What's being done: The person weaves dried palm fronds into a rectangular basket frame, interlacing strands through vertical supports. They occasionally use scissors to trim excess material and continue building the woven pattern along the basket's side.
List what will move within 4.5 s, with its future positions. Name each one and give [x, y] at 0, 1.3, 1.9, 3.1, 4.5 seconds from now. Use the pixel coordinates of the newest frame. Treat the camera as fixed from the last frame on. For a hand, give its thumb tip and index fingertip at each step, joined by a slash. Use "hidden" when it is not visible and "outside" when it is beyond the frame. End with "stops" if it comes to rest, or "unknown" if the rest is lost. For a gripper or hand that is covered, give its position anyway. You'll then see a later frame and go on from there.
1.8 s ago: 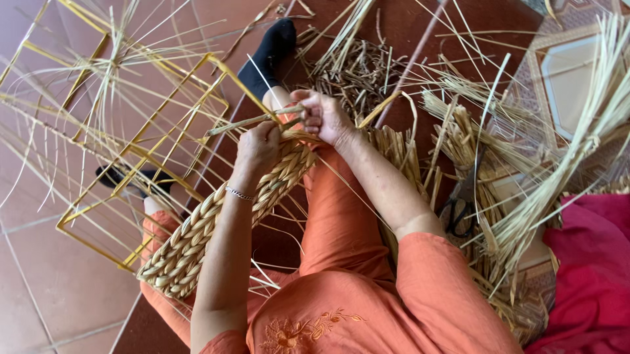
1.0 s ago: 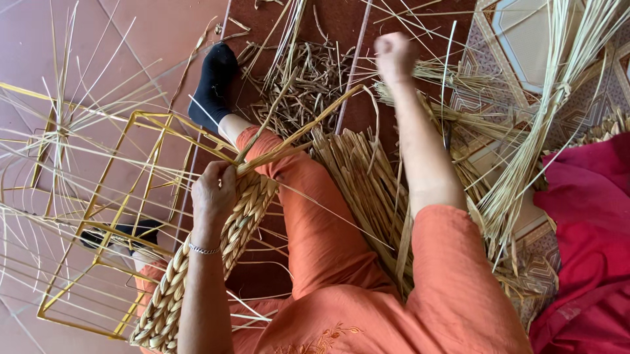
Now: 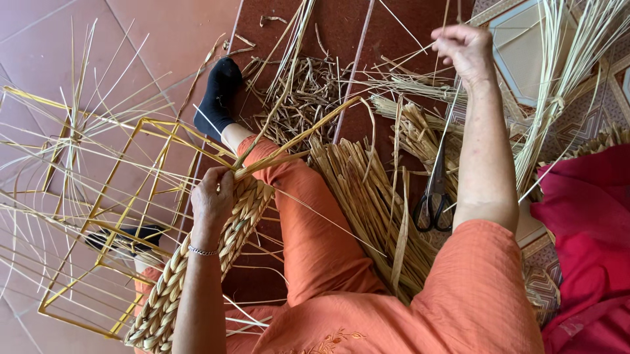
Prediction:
yellow wire basket frame with woven side: [157, 236] [159, 231] [153, 228] [140, 237] [143, 233]
thin pale reed: [425, 48] [404, 32] [351, 60] [284, 193] hidden
left hand: [230, 172]/[228, 168] [228, 172]/[226, 169] [249, 155]/[237, 146] [220, 166]/[222, 159] [239, 131]/[229, 97]
right hand: [439, 41]/[437, 33] [406, 51]/[399, 56] [349, 120]/[345, 113] [305, 175]/[299, 172] [278, 173]/[269, 167]

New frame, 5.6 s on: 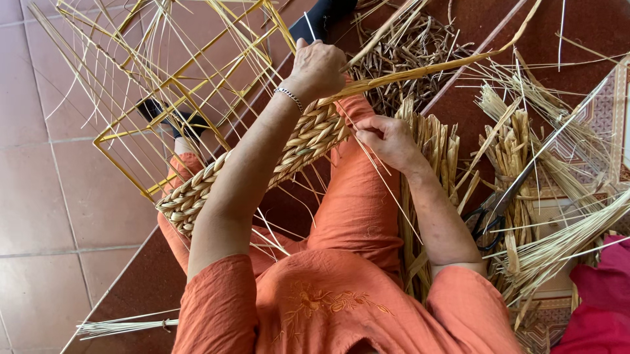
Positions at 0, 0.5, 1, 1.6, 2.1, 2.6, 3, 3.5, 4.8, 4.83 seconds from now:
yellow wire basket frame with woven side: [224, 123] [227, 121] [222, 124] [221, 127] [218, 128] [220, 130] [220, 125] [220, 125] [210, 128] [210, 129]
left hand: [335, 74]/[339, 75] [344, 65]/[335, 71] [310, 104]/[315, 101] [319, 125]/[323, 111] [314, 68]/[297, 64] [296, 91]/[284, 77] [308, 93]/[309, 96] [297, 113]/[299, 110] [175, 187]/[189, 180] [175, 187]/[191, 180]
right hand: [360, 134]/[357, 130] [341, 115]/[340, 109] [335, 84]/[333, 86] [321, 78]/[326, 74] [322, 73]/[311, 81] [333, 84]/[328, 84] [355, 86]/[350, 86] [347, 116]/[348, 112] [316, 97]/[307, 85] [314, 97]/[305, 86]

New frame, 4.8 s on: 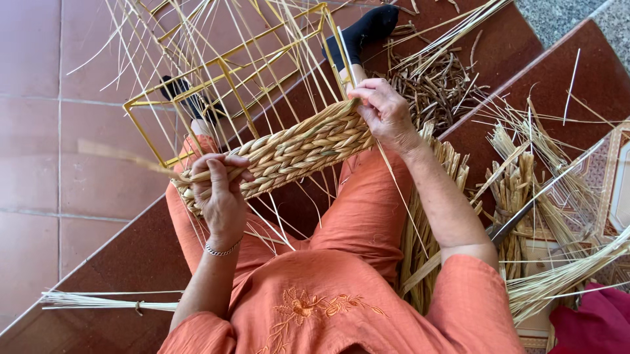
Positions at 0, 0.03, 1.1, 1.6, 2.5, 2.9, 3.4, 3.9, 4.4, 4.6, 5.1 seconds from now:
yellow wire basket frame with woven side: [254, 113] [253, 114] [246, 112] [352, 88] [409, 97] [297, 96] [295, 98] [248, 141] [248, 141] [248, 141] [267, 122]
long dried palm frond strip: hidden hidden hidden hidden hidden hidden [459, 194] [370, 185] [287, 128] [251, 150] [206, 197]
left hand: [209, 163]/[223, 160] [208, 164]/[223, 160] [334, 116]/[329, 102] [386, 112]/[399, 100] [242, 83]/[241, 76] [311, 111]/[311, 105] [312, 118]/[315, 107] [345, 133]/[354, 121] [213, 64]/[222, 72] [122, 82]/[133, 81] [84, 105]/[87, 102]
right hand: [355, 105]/[351, 93] [354, 105]/[349, 93] [335, 91]/[332, 88] [452, 105]/[457, 103] [554, 117]/[560, 110] [520, 141]/[519, 141] [469, 143]/[479, 141] [353, 118]/[344, 98] [315, 156]/[315, 170] [321, 193]/[325, 202] [380, 99]/[379, 93]

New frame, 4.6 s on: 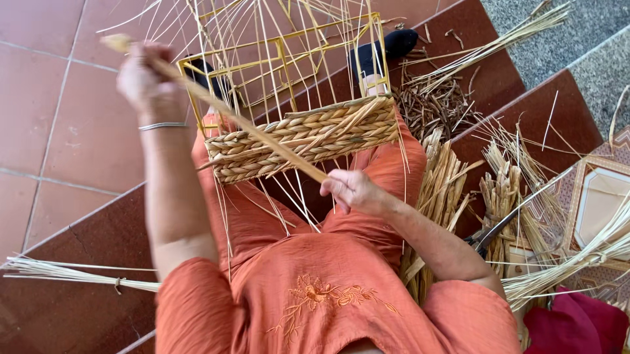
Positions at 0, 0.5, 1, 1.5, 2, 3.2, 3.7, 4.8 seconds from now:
yellow wire basket frame with woven side: [292, 103] [290, 104] [299, 80] [298, 69] [295, 68] [291, 76] [291, 78] [290, 73]
long dried palm frond strip: [258, 135] [207, 175] [265, 130] [270, 126] [270, 127] [250, 136] [248, 133] [253, 149]
left hand: [128, 43]/[140, 44] [90, 55]/[94, 53] [347, 91]/[342, 87] [364, 90]/[362, 87] [368, 96]/[365, 93] [317, 78]/[328, 67] [335, 71]/[342, 80] [317, 127]/[313, 114]
right hand: [327, 186]/[328, 196] [390, 105]/[389, 99] [376, 92]/[378, 90] [376, 100]/[383, 96] [377, 99]/[384, 93] [360, 92]/[361, 84] [367, 88]/[365, 80] [360, 77]/[349, 70]

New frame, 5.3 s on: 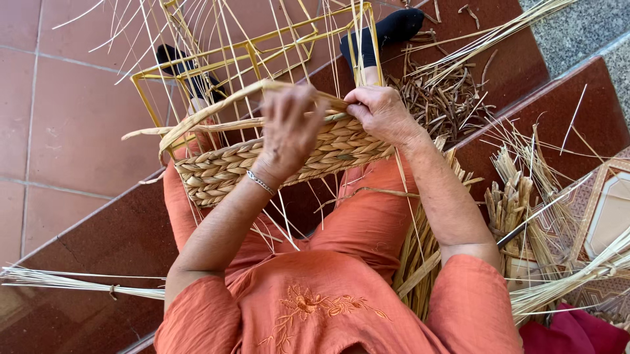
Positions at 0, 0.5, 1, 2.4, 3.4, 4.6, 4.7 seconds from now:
long dried palm frond strip: [236, 96] [241, 94] [217, 140] [230, 147] [219, 192] stops
left hand: [306, 112]/[316, 105] [334, 82]/[333, 81] [309, 128]/[294, 100] [316, 153]/[320, 147] [313, 131]/[306, 105] [297, 145]/[288, 149] [290, 142]/[280, 147]
right hand: [347, 106]/[345, 100] [352, 106]/[349, 99] [341, 117]/[341, 115] [335, 121]/[332, 111] [327, 117]/[326, 114] [325, 105]/[333, 103] [323, 107]/[330, 105]

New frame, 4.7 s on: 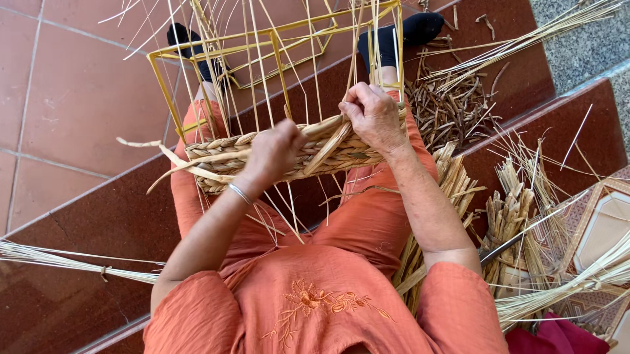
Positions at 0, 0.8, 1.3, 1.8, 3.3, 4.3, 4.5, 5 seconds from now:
yellow wire basket frame with woven side: [285, 98] [291, 99] [290, 101] [298, 101] [296, 106] [297, 102] [299, 102] [303, 104]
long dried palm frond strip: [226, 179] [244, 113] [239, 90] [239, 110] [221, 140] [209, 162] [214, 171] [223, 158]
left hand: [304, 136]/[294, 140] [271, 106]/[260, 106] [329, 87]/[321, 86] [324, 135]/[315, 104] [316, 109]/[309, 113] [282, 133]/[280, 131] [278, 138]/[262, 144] [276, 155]/[276, 151]
right hand: [343, 103]/[351, 102] [339, 124]/[332, 114] [341, 114]/[338, 108] [336, 116]/[330, 112] [327, 125]/[324, 118] [317, 107]/[320, 112] [321, 104]/[321, 106] [321, 131]/[313, 122]

